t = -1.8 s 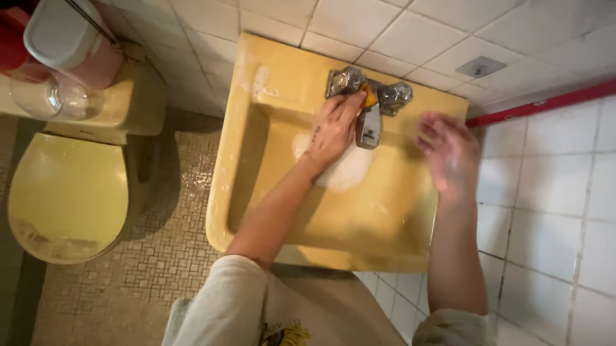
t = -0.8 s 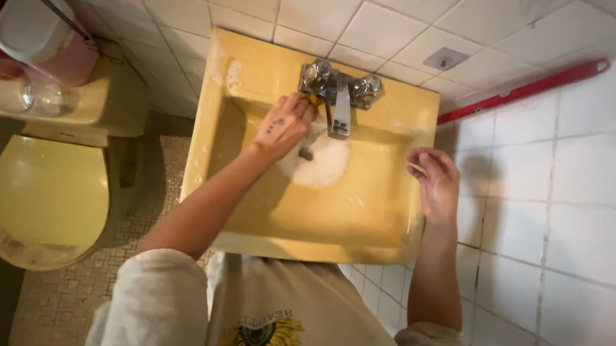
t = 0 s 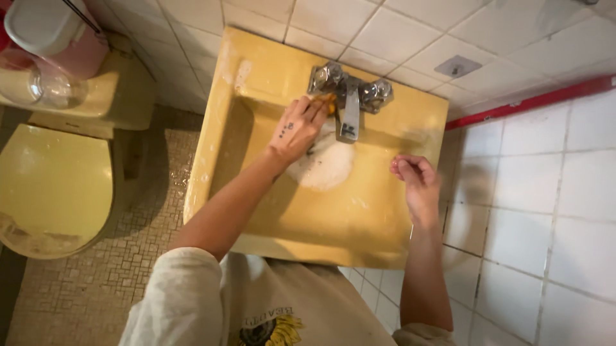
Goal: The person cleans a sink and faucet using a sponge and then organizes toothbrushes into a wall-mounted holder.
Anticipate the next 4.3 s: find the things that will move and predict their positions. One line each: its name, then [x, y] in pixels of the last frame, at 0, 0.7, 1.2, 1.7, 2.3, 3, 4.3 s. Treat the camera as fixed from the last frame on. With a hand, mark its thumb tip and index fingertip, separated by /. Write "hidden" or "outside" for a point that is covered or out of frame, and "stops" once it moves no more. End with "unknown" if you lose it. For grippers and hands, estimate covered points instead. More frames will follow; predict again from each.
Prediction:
yellow and green sponge: [328, 103] [322, 145] [332, 154] [375, 99] [407, 121] [450, 128] [266, 108]
left hand: [315, 122]/[324, 105] [304, 142]/[304, 134] [318, 152]/[321, 144] [347, 156]/[350, 156] [333, 149]/[333, 156] [333, 142]/[338, 144] [253, 73]/[252, 75]
right hand: [403, 165]/[401, 161] [327, 140]/[319, 136] [334, 146]/[331, 143] [375, 115]/[380, 98] [403, 135]/[413, 119] [439, 138]/[460, 125] [289, 125]/[271, 105]

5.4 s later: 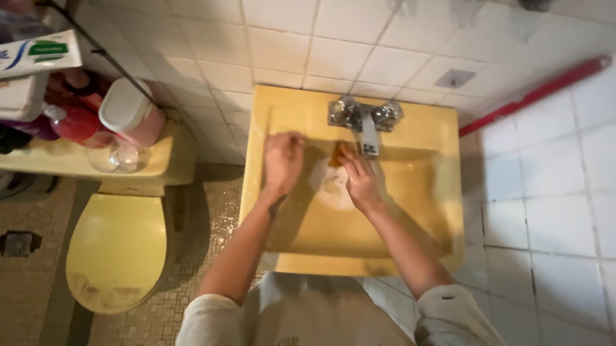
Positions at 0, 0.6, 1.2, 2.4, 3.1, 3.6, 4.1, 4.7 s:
yellow and green sponge: [338, 155] [356, 173] [365, 176] [349, 173] [348, 180] [254, 113] [319, 1] [250, 28]
left hand: [296, 144]/[299, 140] [350, 163]/[353, 176] [318, 157]/[315, 172] [299, 168]/[294, 169] [311, 193]/[309, 191] [244, 214]/[245, 212] [245, 207]/[244, 203] [239, 178]/[244, 175]
right hand: [354, 170]/[344, 161] [361, 157]/[352, 158] [370, 160]/[368, 160] [355, 168]/[348, 162] [346, 177]/[341, 173] [267, 123]/[254, 109] [346, 22]/[325, 3] [281, 47]/[266, 43]

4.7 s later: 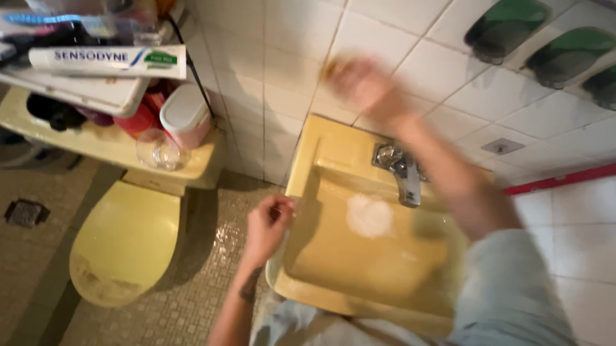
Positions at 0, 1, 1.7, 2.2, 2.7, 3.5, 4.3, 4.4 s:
yellow and green sponge: [332, 70] [472, 97] [549, 178] [504, 239] [449, 335] [377, 202] [479, 270] [482, 297]
left hand: [287, 205]/[291, 203] [304, 202]/[305, 198] [351, 184]/[346, 185] [441, 208]/[436, 207] [473, 187]/[495, 174] [443, 161]/[427, 165] [397, 198]/[407, 207] [395, 199]/[402, 206]
right hand: [357, 93]/[343, 86] [473, 99]/[476, 98] [553, 174]/[557, 173] [489, 253]/[489, 243] outside/[436, 329] [387, 192]/[374, 190] [487, 275]/[476, 260] [483, 308]/[479, 294]

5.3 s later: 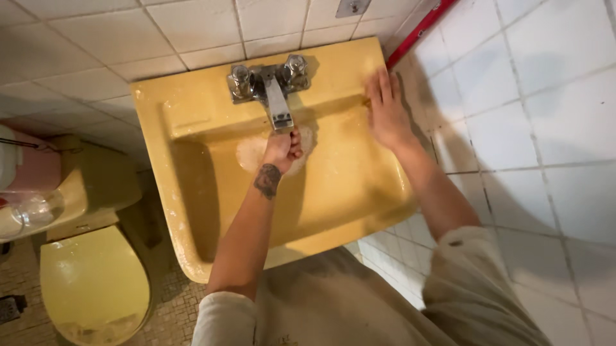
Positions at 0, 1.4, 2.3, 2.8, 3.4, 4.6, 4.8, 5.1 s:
yellow and green sponge: [371, 99] [359, 113] [326, 112] [195, 133] [258, 138] [189, 88] [185, 97] [158, 142]
left hand: [292, 126]/[294, 134] [257, 174]/[264, 179] [234, 179]/[238, 181] [209, 185]/[214, 189] [200, 192]/[204, 193] [203, 204]/[206, 206] [177, 250]/[183, 248] [145, 282]/[153, 279]
right hand: [368, 114]/[369, 78] [354, 104]/[364, 105] [302, 113]/[314, 104] [193, 148]/[191, 133] [267, 140]/[264, 133] [191, 97]/[182, 79] [178, 120]/[174, 88] [173, 145]/[154, 142]

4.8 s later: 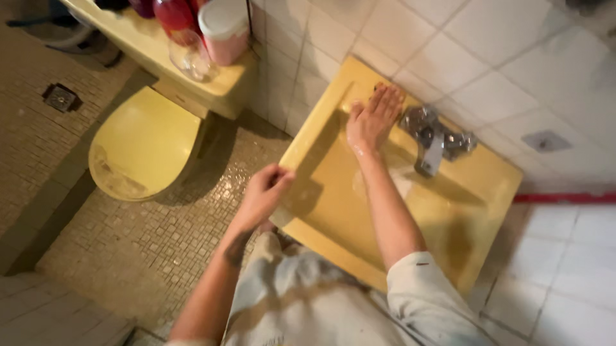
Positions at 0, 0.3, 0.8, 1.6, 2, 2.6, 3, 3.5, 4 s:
yellow and green sponge: [383, 94] [343, 102] [319, 103] [327, 246] [468, 316] [430, 313] [409, 312] [321, 250] [410, 176]
left hand: [290, 176]/[290, 178] [254, 173]/[256, 176] [258, 145]/[258, 150] [290, 184]/[290, 186] [322, 190]/[318, 193] [410, 189]/[410, 196] [412, 193]/[411, 199] [309, 172]/[315, 176] [250, 190]/[255, 191]
right hand: [360, 101]/[385, 84] [349, 113]/[340, 100] [299, 124]/[300, 118] [321, 255]/[330, 240] [451, 322]/[470, 311] [475, 280]/[514, 280] [444, 309]/[434, 291] [326, 241]/[322, 232] [410, 182]/[402, 176]

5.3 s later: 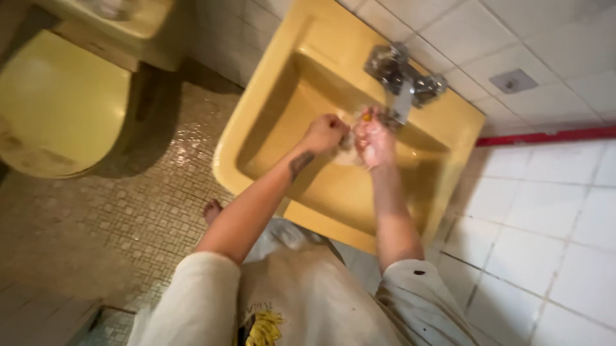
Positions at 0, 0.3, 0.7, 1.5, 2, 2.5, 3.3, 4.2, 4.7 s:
yellow and green sponge: [368, 118] [349, 79] [310, 1] [308, 133] [308, 190] [314, 206] [357, 124] [423, 158] [423, 126]
left hand: [343, 128]/[343, 130] [380, 119]/[378, 127] [326, 146]/[326, 143] [140, 150]/[138, 148] [154, 133]/[152, 131] [225, 128]/[227, 123] [300, 137]/[299, 135] [378, 128]/[378, 135] [350, 123]/[352, 128]
right hand: [375, 115]/[368, 112] [383, 128]/[379, 141] [313, 7]/outside [231, 156]/[238, 142] [309, 204]/[290, 195] [334, 199]/[318, 193] [373, 110]/[358, 105] [437, 143]/[428, 149] [411, 135]/[425, 120]

